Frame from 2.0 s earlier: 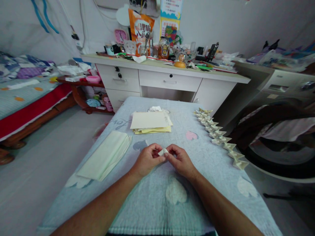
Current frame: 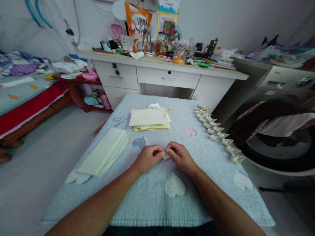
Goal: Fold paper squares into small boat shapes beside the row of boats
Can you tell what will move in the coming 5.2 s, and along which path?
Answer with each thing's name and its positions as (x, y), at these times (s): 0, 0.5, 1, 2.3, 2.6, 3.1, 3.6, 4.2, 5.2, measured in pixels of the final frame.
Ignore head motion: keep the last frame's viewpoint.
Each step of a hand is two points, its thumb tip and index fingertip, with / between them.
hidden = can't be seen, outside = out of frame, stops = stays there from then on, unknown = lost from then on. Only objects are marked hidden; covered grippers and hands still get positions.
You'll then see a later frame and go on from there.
left hand: (166, 152)/(164, 158) (164, 149)/(162, 154) (163, 149)/(161, 149) (163, 155)/(164, 153) (163, 156)/(164, 155) (164, 155)/(165, 155) (162, 155)/(163, 155) stops
right hand: (165, 150)/(168, 154) (165, 151)/(168, 157) (165, 157)/(166, 150) (168, 154)/(165, 153) (168, 154)/(165, 154) (167, 155)/(164, 155) (166, 156)/(163, 155) (164, 154)/(163, 154) (167, 153)/(167, 153)

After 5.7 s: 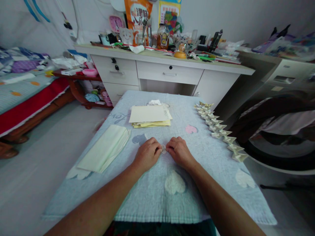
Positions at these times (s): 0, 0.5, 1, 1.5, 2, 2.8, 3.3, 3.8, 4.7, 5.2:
left hand: (161, 149)/(161, 152) (160, 149)/(161, 151) (161, 149)/(160, 151) (160, 147)/(160, 150) (160, 147)/(159, 149) (162, 149)/(161, 146) (164, 150)/(163, 147) (165, 148)/(165, 149) (163, 145)/(163, 147) (164, 147)/(164, 144)

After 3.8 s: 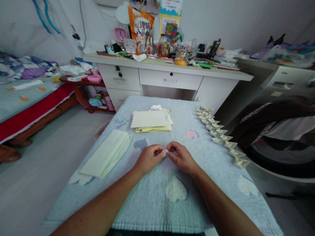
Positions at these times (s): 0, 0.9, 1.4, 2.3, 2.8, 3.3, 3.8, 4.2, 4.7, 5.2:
right hand: (167, 153)/(167, 152) (166, 151)/(166, 155) (165, 152)/(166, 156) (162, 158)/(165, 158) (162, 157)/(165, 159) (163, 157)/(163, 158) (166, 151)/(168, 155) (168, 151)/(169, 155) (164, 152)/(166, 153) (169, 153)/(168, 154)

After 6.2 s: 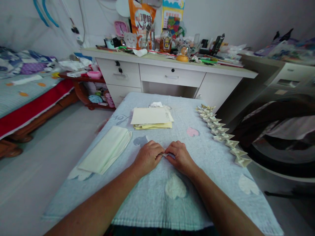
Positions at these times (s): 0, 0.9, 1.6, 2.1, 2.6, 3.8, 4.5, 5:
left hand: (162, 155)/(164, 156) (163, 153)/(164, 156) (163, 152)/(163, 155) (163, 152)/(162, 155) (163, 151)/(162, 154) (160, 151)/(159, 153) (160, 151)/(161, 150) (163, 153)/(164, 152)
right hand: (166, 156)/(165, 155) (165, 154)/(163, 154) (171, 151)/(166, 151) (169, 152)/(168, 152) (168, 150)/(168, 152) (165, 149)/(168, 152) (165, 151)/(166, 148) (165, 154)/(166, 149)

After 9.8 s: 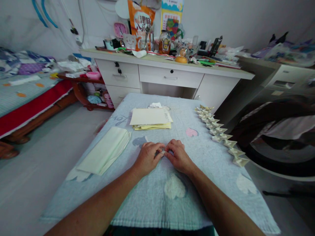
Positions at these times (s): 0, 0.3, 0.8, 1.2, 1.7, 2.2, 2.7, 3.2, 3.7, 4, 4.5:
left hand: (163, 154)/(165, 149) (162, 150)/(164, 149) (163, 152)/(165, 151) (164, 155)/(165, 147) (162, 151)/(164, 151) (163, 150)/(164, 151) (164, 151)/(166, 149) (164, 149)/(162, 154) stops

